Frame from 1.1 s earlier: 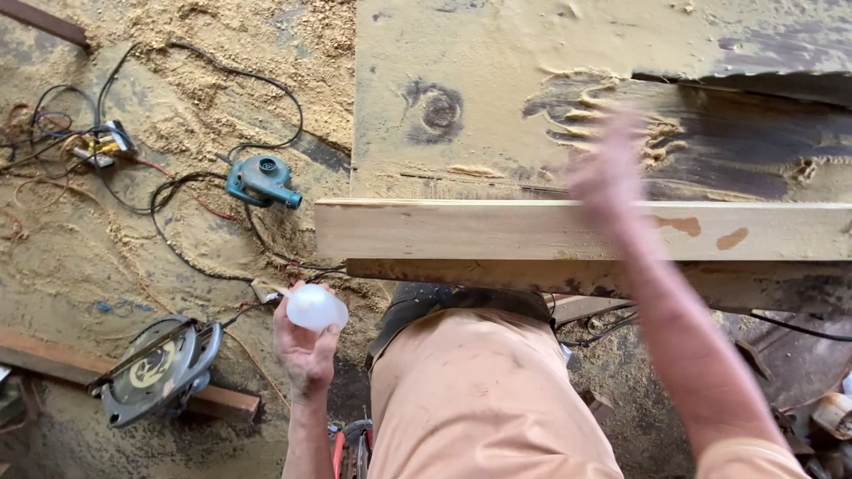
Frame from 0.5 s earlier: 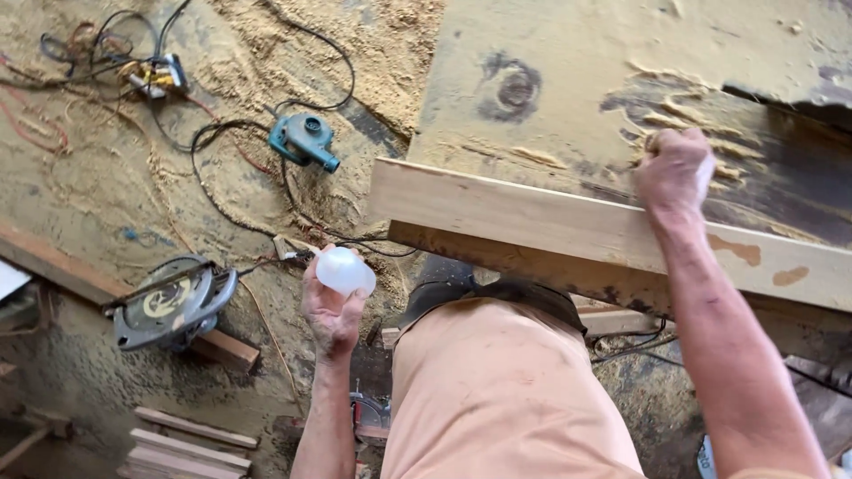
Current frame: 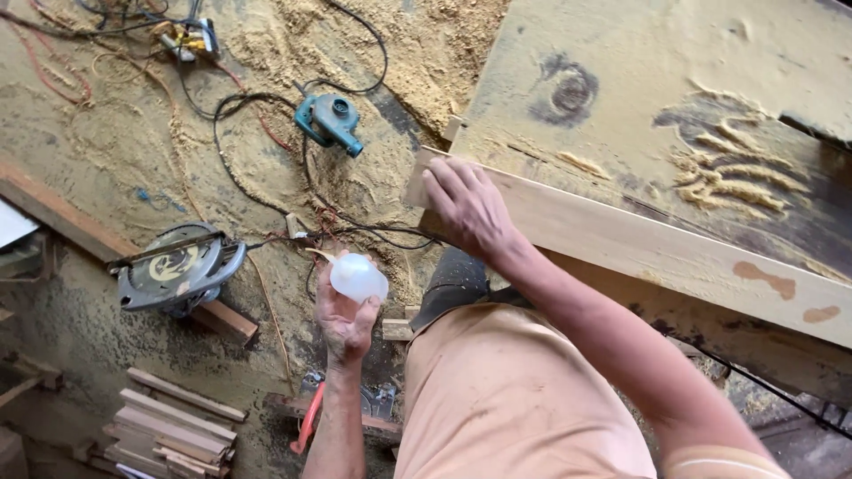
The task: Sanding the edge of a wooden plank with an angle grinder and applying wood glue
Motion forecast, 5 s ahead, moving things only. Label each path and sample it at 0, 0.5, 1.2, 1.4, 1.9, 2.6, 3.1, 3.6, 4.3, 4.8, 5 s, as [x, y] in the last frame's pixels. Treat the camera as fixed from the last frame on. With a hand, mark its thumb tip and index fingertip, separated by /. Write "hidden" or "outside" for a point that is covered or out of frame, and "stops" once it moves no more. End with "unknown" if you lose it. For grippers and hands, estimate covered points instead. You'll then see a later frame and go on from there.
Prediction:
white plastic glue bottle: [357, 278] [365, 284] [384, 256] [396, 248] [399, 233] [386, 229] [424, 238] [431, 223] [734, 113] [739, 90] [739, 90]
left hand: [378, 299]/[342, 258] [384, 309]/[348, 266] [399, 281]/[375, 235] [406, 268]/[380, 231] [409, 240]/[390, 218] [391, 232]/[375, 213] [429, 244]/[414, 221] [440, 247]/[428, 199] [716, 137]/[747, 85] [659, 158]/[648, 112] [501, 197]/[461, 186]
right hand: [421, 206]/[426, 179] [405, 224]/[423, 146] [416, 227]/[419, 151] [490, 243]/[512, 161] [529, 258]/[569, 174] [535, 257]/[570, 173] [535, 258]/[569, 173] [535, 259]/[568, 179] [683, 333]/[776, 322] outside outside

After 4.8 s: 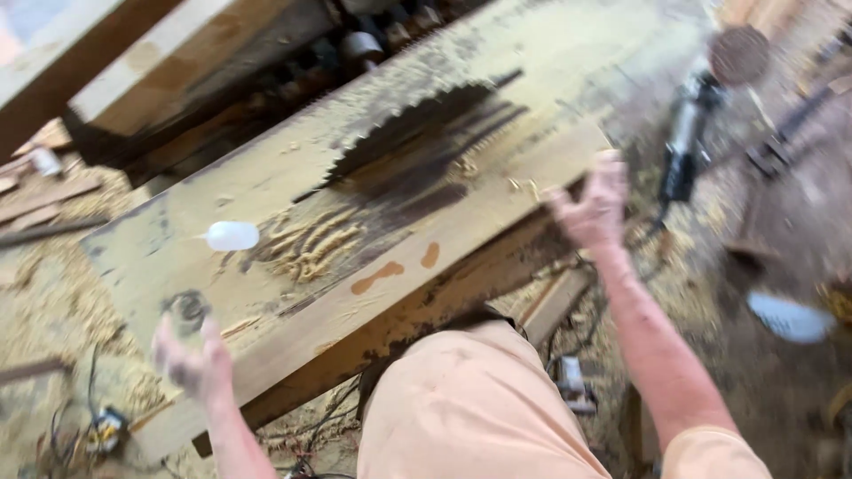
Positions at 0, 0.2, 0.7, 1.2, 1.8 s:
long pale wooden plank: [379, 289] [384, 283] [390, 293] [421, 304] [440, 316]
left hand: [213, 317]/[167, 317] [162, 424]/[146, 437] [122, 431]/[145, 436] [110, 460]/[130, 456] outside/[134, 469]
right hand: [550, 194]/[596, 154] [574, 121]/[606, 139] [576, 131]/[585, 145] [620, 166]/[630, 160] [608, 161]/[602, 138]

